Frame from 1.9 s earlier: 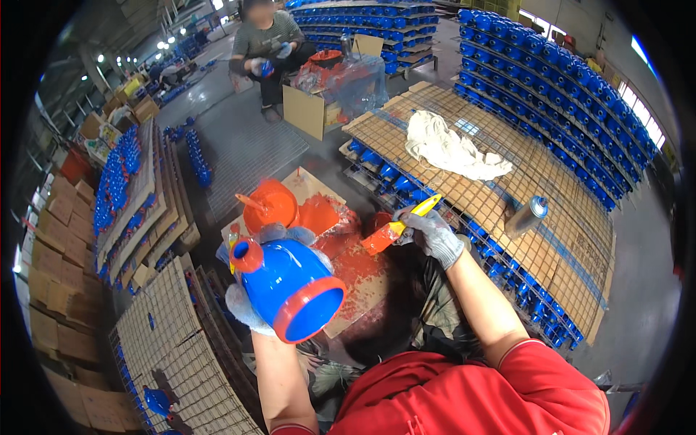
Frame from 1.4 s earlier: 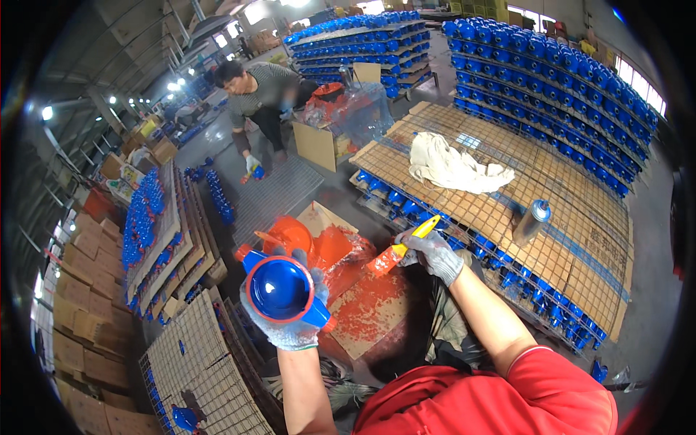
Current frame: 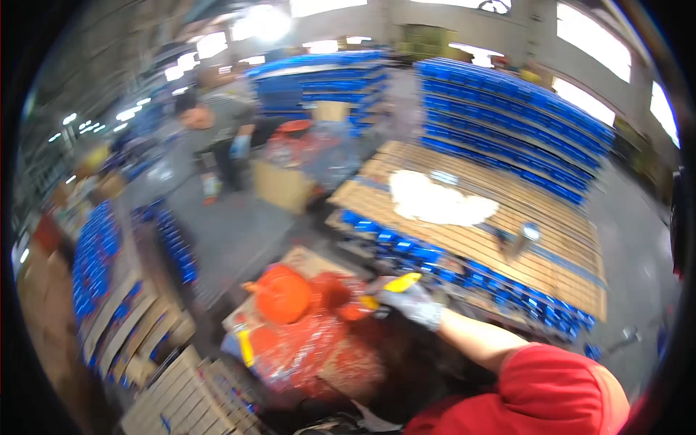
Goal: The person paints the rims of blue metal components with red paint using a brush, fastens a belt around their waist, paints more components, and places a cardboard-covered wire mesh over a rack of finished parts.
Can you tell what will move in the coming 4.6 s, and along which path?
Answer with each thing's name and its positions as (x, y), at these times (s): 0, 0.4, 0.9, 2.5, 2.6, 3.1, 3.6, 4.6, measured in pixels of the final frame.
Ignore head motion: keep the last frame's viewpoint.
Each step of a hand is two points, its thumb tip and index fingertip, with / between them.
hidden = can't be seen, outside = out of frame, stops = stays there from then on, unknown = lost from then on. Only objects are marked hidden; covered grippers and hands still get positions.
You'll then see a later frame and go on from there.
yellow-handled paintbrush with red bristles: (372, 301) (491, 229) (449, 246) hidden hidden (254, 354) (337, 287) outside
metal bottle with blue top: (521, 241) (521, 241) (521, 241) (467, 341) (479, 331) stops
white cloth: (437, 201) (437, 201) (437, 201) (437, 201) (437, 201) (419, 200) (446, 284) outside
left hand: outside (203, 396)/(194, 400) (423, 305)/(408, 302) (254, 381)/(271, 397) (257, 376)/(272, 394) (280, 358)/(289, 367) (361, 320)/(370, 309) outside
right hand: (377, 294)/(368, 293) (482, 253)/(479, 235) (457, 290)/(446, 255) (460, 312)/(457, 295) (454, 252)/(455, 230) (443, 224)/(441, 218) (446, 255)/(430, 253) outside

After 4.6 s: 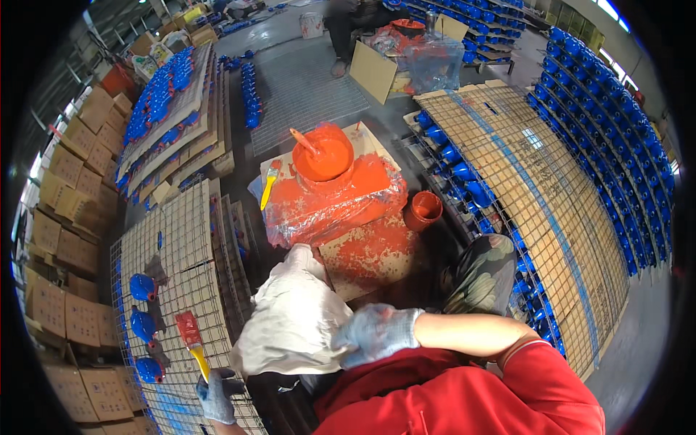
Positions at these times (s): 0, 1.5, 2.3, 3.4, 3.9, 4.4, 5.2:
yellow-handled paintbrush with red bristles: (196, 347) hidden hidden (381, 192) (329, 211) (296, 196) (320, 201)
white cloth: (291, 321) hidden hidden (320, 320) (320, 320) (320, 320) hidden
wire mesh with cardboard sheet: (527, 207) (572, 224) (605, 214) (543, 196) (538, 195) (556, 202) (564, 203)
left hand: (208, 368)/(221, 370) (276, 205)/(296, 191) (301, 189)/(325, 189) (352, 233)/(358, 250) (306, 229)/(318, 240) (259, 219)/(261, 227) (439, 205)/(443, 210)
right hand: (344, 358)/(332, 341) (535, 284)/(531, 276) (613, 250)/(605, 242) (550, 286)/(542, 283) (548, 291)/(540, 290) (539, 282)/(531, 280) (556, 289)/(549, 280)

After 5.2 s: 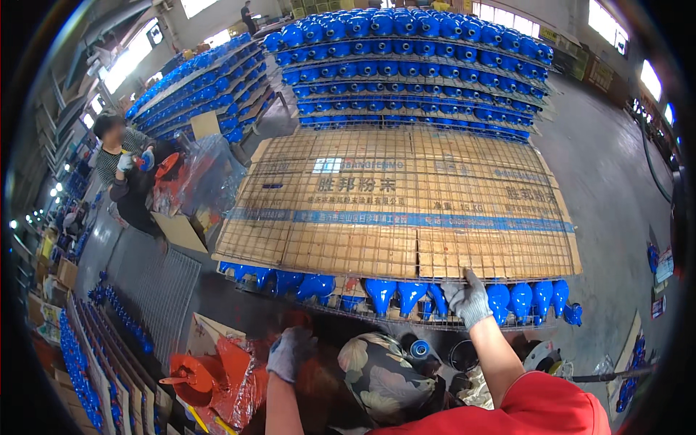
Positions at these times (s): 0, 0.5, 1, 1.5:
wire mesh with cardboard sheet: (400, 203) (387, 198) (431, 214) (415, 202)
left hand: (297, 334)/(305, 331) (284, 275)/(302, 262) (258, 266)/(275, 261) (239, 252)/(247, 246)
right hand: (470, 267)/(456, 267) (496, 270)/(488, 270) (477, 317)/(470, 310) (465, 324)/(461, 303)

